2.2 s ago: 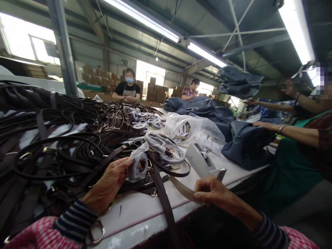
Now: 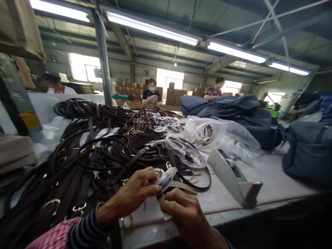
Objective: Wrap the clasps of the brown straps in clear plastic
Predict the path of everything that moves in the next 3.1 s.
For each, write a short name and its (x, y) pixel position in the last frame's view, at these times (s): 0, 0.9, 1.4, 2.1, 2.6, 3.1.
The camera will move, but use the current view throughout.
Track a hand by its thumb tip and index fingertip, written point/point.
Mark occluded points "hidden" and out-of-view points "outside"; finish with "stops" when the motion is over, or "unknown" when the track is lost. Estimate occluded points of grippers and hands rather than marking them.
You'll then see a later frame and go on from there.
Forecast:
coiled brown strap in clear plastic sleeve: (165, 180) (159, 195) (163, 185) (169, 172) (167, 173) (166, 178)
tan paper strip: (165, 207) (165, 189) (172, 186) (184, 181) hidden hidden
left hand: (160, 188)/(158, 192) (160, 194)/(166, 187) unknown
right hand: (169, 205)/(161, 211) (164, 199)/(163, 207) unknown

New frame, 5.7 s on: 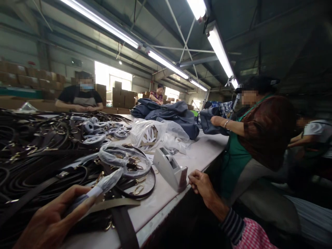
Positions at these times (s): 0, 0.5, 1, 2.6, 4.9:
coiled brown strap in clear plastic sleeve: hidden (95, 195) (88, 196) (68, 241) hidden
right hand: (188, 178)/(193, 182) (112, 194)/(121, 199) (92, 197)/(101, 207) (87, 212)/(79, 206) (119, 196)/(114, 189)

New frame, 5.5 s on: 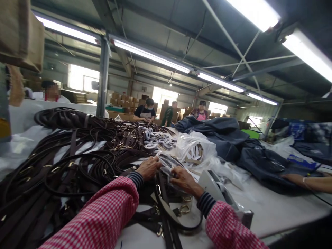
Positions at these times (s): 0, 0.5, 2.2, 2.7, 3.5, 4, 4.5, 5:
long brown strap in clear plastic sleeve: (170, 168) (175, 169) (159, 139) (176, 163) outside (230, 242) (228, 222) (216, 217)
left hand: (156, 170)/(160, 171) (159, 154)/(157, 159) unknown
right hand: (172, 179)/(170, 173) (169, 159)/(172, 160) (250, 100)/(227, 111) unknown

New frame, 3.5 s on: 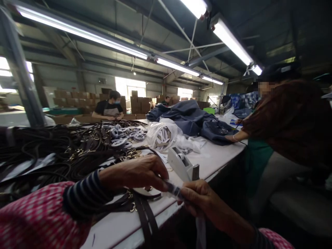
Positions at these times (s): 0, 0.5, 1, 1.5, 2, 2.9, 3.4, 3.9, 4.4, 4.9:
long brown strap in clear plastic sleeve: (175, 192) (170, 188) (170, 177) (161, 177) (147, 175) (142, 177) (128, 157) (110, 150) (126, 158) (110, 159)
left hand: (166, 193)/(155, 191) (156, 195)/(150, 201) (155, 184)/(157, 200) (158, 179)/(165, 179) (144, 182)/(154, 173) (135, 182)/(137, 186) (129, 158)/(125, 168) unknown
right hand: (182, 189)/(182, 207) (182, 181)/(191, 193) (188, 172)/(183, 172) (160, 180)/(162, 190) (135, 190)/(136, 202) (142, 181)/(145, 174) (132, 155)/(134, 157) (113, 164)/(113, 169) (131, 156)/(134, 152) (122, 164)/(119, 157)

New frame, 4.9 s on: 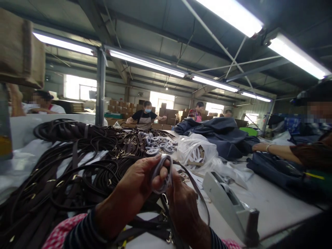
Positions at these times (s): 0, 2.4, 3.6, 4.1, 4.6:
long brown strap in clear plastic sleeve: (163, 174) (206, 132) (186, 212) (210, 248) (200, 206)
left hand: (162, 155)/(167, 163) (200, 113)/(216, 116) outside/(189, 227) outside (193, 174)/(197, 215)
right hand: (171, 182)/(166, 172) (199, 137)/(194, 134) (218, 240)/outside (223, 240)/outside (208, 208)/(193, 194)

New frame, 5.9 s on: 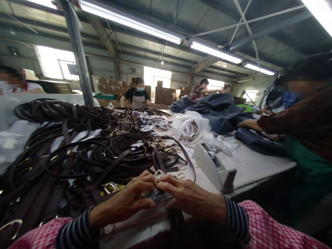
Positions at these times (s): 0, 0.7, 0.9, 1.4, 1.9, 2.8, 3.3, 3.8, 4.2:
long brown strap in clear plastic sleeve: (159, 192) (153, 195) (155, 189) (163, 165) (145, 141) (145, 144) (151, 147) (155, 148) (158, 149)
tan paper strip: hidden (164, 172) (164, 172) (164, 172) (164, 172) (162, 158) (156, 146) (158, 153) (161, 159)
left hand: (158, 205)/(161, 197) (148, 215)/(158, 195) (155, 200)/(159, 198) (153, 161)/(146, 174) (151, 136)/(145, 145) (152, 133)/(150, 142) (155, 135)/(154, 143) unknown
right hand: (166, 203)/(154, 188) (164, 195)/(163, 197) (163, 196)/(164, 198) (183, 147)/(184, 150) (180, 147)/(182, 145) (171, 159)/(176, 166) (170, 152)/(166, 153) (162, 152)/(158, 155) (172, 156)/(166, 151)

